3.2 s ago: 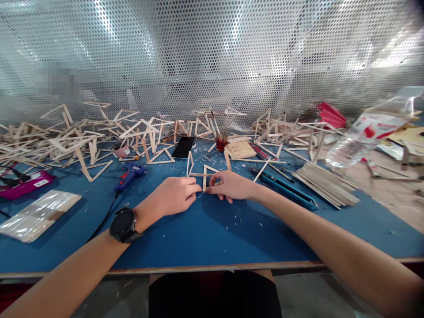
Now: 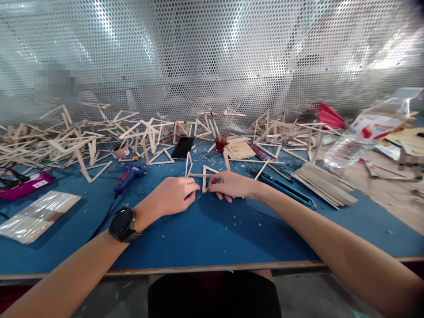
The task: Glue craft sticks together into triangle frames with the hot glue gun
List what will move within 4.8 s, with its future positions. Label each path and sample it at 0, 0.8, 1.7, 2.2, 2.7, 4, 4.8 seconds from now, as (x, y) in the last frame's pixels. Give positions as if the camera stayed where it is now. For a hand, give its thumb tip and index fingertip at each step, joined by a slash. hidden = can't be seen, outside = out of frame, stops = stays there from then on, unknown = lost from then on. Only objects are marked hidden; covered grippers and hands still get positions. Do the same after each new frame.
left hand: (194, 191)/(199, 193) (197, 192)/(199, 194) (197, 193)/(199, 194) (196, 192)/(200, 194) (197, 193)/(200, 195) (184, 165)/(185, 167) (187, 167)/(195, 159)
right hand: (207, 191)/(211, 193) (206, 192)/(211, 195) (205, 194)/(211, 195) (205, 195)/(211, 194) (207, 193)/(212, 194) (212, 168)/(220, 174) (199, 188)/(201, 189)

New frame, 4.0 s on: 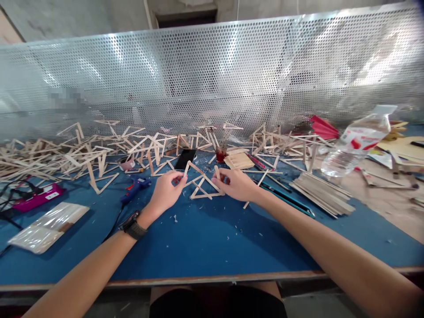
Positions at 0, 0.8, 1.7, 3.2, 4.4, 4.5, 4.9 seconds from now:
craft stick triangle frame assembly: (205, 178) (201, 189) (213, 184) (211, 176) (216, 178) stops
left hand: (187, 176)/(187, 178) (190, 178)/(197, 171) (195, 183)/(196, 176) (190, 177)/(195, 173) (196, 184)/(198, 178) (196, 184)/(197, 178) (197, 183)/(198, 183)
right hand: (213, 179)/(221, 184) (201, 198)/(203, 199) (207, 187)/(207, 193) (204, 185)/(205, 191) (215, 169)/(216, 177) stops

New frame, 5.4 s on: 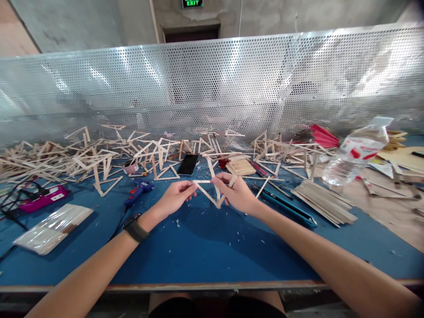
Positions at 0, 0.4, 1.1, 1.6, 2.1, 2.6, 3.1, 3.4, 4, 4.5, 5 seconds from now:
craft stick triangle frame assembly: (216, 184) (217, 180) (223, 180) (219, 177) (212, 175) (212, 175) (213, 180) (211, 182) (211, 183) (214, 184) (216, 186)
left hand: (200, 185)/(197, 193) (194, 180)/(196, 185) (182, 172)/(184, 178) (187, 177)/(187, 175) (194, 187)/(199, 177) (198, 187)/(201, 188) (203, 197)/(197, 208) (203, 201)/(196, 211) (203, 202)/(197, 209) (205, 212)/(206, 215) (211, 217)/(212, 222)
right hand: (213, 179)/(214, 186) (218, 173)/(219, 180) (221, 171)/(223, 179) (217, 174)/(217, 181) (214, 183)/(211, 186) (217, 177)/(216, 180) (217, 177)/(225, 189) (215, 181)/(215, 186) (215, 181)/(216, 187) (217, 180)/(230, 190) (214, 182)/(219, 188)

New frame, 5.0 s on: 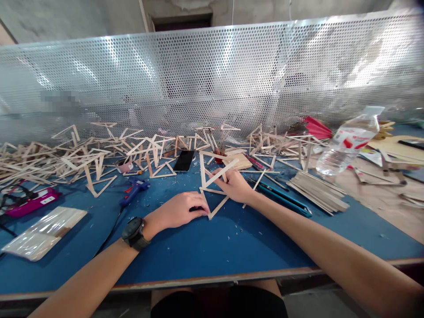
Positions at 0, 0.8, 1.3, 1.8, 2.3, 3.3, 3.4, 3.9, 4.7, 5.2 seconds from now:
craft stick triangle frame assembly: (213, 181) (215, 187) (212, 189) (214, 179) (213, 178) (212, 180) (212, 180) (209, 185) stops
left hand: (209, 212)/(210, 217) (216, 216)/(215, 220) (214, 212)/(213, 216) (206, 193)/(204, 197) (202, 183)/(198, 188) (204, 191)/(203, 202) (206, 194)/(203, 205) (207, 202)/(204, 212) (204, 206)/(201, 215) (206, 199)/(200, 212)
right hand: (211, 177)/(216, 183) (213, 169)/(214, 178) (214, 166)/(217, 178) (223, 157)/(225, 169) (223, 157)/(224, 170) (222, 158)/(223, 172) (222, 159)/(222, 174) (218, 166)/(218, 179) (214, 171)/(215, 184) (217, 168)/(216, 181)

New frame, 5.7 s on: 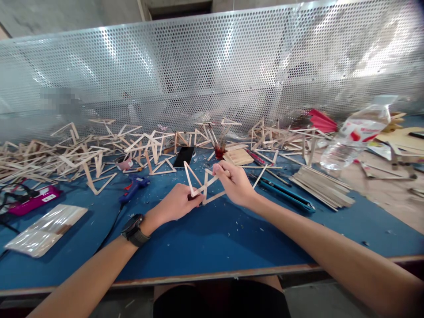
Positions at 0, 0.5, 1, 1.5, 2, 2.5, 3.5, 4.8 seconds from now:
left hand: (205, 195)/(199, 209) (200, 196)/(195, 205) (208, 200)/(211, 203) (208, 205)/(213, 207) (211, 208)/(215, 210) (214, 212)/(216, 215) stops
right hand: (216, 165)/(215, 178) (216, 164)/(216, 177) (219, 159)/(219, 172) (221, 158)/(219, 172) (221, 158)/(219, 170) (220, 158)/(218, 172) (218, 160)/(216, 172) (217, 161)/(216, 174)

